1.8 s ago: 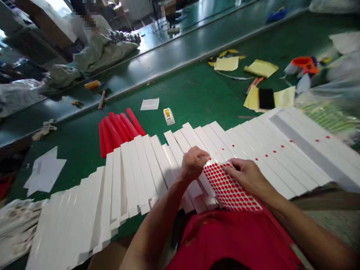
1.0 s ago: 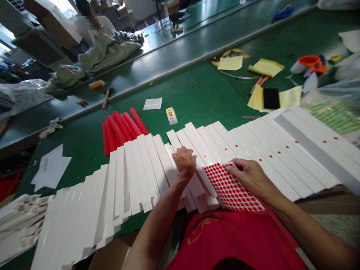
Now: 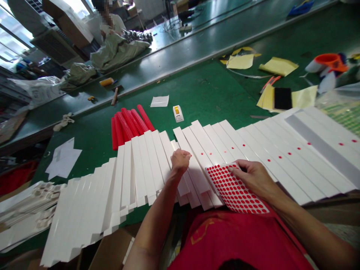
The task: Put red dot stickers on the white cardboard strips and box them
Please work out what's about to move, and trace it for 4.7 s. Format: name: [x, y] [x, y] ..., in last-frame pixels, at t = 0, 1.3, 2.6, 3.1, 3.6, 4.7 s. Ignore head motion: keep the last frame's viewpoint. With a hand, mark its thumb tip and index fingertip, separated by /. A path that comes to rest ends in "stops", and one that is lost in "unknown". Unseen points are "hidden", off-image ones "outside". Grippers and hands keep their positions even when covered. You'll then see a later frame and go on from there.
red dot sticker sheet: [235, 191] [256, 206] [303, 195] [349, 188] [296, 234] [251, 220]
bunch of long white cardboard boxes: [203, 157] [202, 157] [263, 148] [305, 142] [314, 159] [314, 159]
left hand: [189, 155]/[190, 158] [184, 132]/[176, 123] [265, 161]/[238, 151] [324, 149]/[276, 147] unknown
right hand: [228, 168]/[236, 176] [246, 187]/[246, 189] [312, 179]/[308, 179] [354, 164]/[339, 160] [290, 213]/[290, 217] [248, 203]/[244, 203]

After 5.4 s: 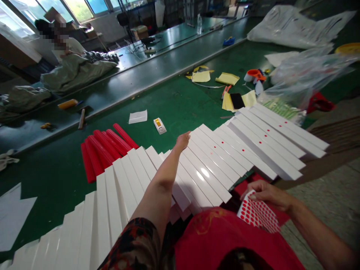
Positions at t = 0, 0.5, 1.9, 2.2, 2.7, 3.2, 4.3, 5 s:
red dot sticker sheet: [258, 213] hidden [205, 194] [207, 197] [222, 202] [231, 204] [224, 201] [225, 202]
left hand: [190, 136]/[190, 132] [188, 136]/[185, 130] [191, 174]/[192, 170] [193, 173]/[194, 174] [196, 167]/[197, 168] [203, 157]/[204, 160] [209, 178]/[209, 178] [198, 165]/[199, 166]

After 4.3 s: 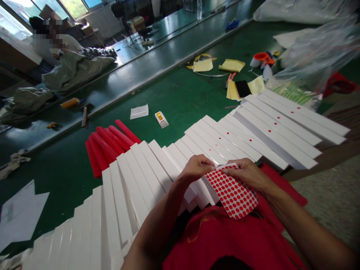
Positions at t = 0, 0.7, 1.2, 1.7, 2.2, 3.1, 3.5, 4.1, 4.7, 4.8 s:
red dot sticker sheet: [232, 192] [233, 193] [230, 190] [225, 190] [229, 191] [224, 193] [222, 194] [225, 191] [213, 189] [209, 190]
left hand: [215, 169]/[214, 169] [203, 157]/[204, 158] [210, 168]/[209, 170] [201, 165]/[202, 166] [195, 160]/[198, 163] [202, 173]/[202, 174] [190, 166]/[192, 170] [188, 166]/[189, 170] [184, 167]/[187, 171] [183, 171]/[187, 173]
right hand: [223, 173]/[226, 176] [223, 174]/[228, 178] [219, 170]/[222, 174] [215, 170]/[218, 175] [219, 171]/[223, 177] [212, 173]/[216, 178] [211, 174]/[217, 179] [214, 171]/[219, 176] [203, 170]/[208, 174] [199, 172]/[204, 175]

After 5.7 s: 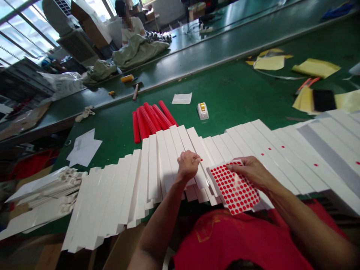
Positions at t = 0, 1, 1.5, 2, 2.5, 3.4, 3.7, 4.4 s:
red dot sticker sheet: [234, 187] [238, 189] [235, 185] [225, 171] [222, 171] [221, 176] [222, 176] [219, 177]
left hand: [199, 159]/[199, 161] [199, 151]/[201, 154] [198, 150]/[194, 150] [216, 165]/[206, 149] [213, 163]/[209, 149] [213, 162]/[209, 160] [210, 161]/[207, 163] unknown
right hand: [226, 168]/[229, 172] [231, 167]/[234, 173] [231, 163]/[232, 167] [224, 158]/[221, 154] [225, 157]/[223, 146] [228, 158]/[231, 160] [226, 158]/[229, 159] [219, 160]/[219, 163]

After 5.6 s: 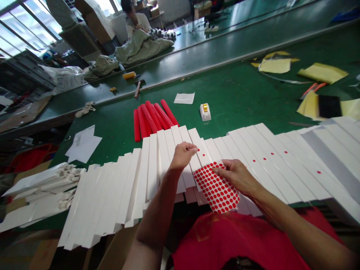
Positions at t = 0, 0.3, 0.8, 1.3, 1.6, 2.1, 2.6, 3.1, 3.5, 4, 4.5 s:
left hand: [198, 150]/[198, 152] [189, 151]/[190, 153] [190, 152]/[190, 153] [211, 162]/[211, 162] [213, 164]/[213, 164] [179, 152]/[180, 154] [180, 151]/[179, 150] [209, 165]/[209, 165] [186, 155]/[186, 157] [171, 155]/[172, 158] [177, 157]/[176, 157]

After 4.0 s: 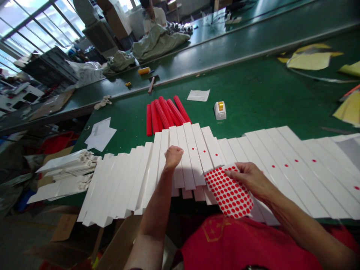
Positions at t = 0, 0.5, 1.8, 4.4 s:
red dot sticker sheet: [229, 192] [227, 192] [224, 193] [318, 195]
bunch of long white cardboard boxes: [193, 154] [193, 154] [193, 154] [315, 161]
left hand: [182, 152]/[183, 154] [189, 154]/[188, 154] [174, 154]/[176, 154] unknown
right hand: [224, 173]/[229, 179] [222, 174]/[226, 178] [219, 174]/[222, 179] [338, 179]/[333, 183]

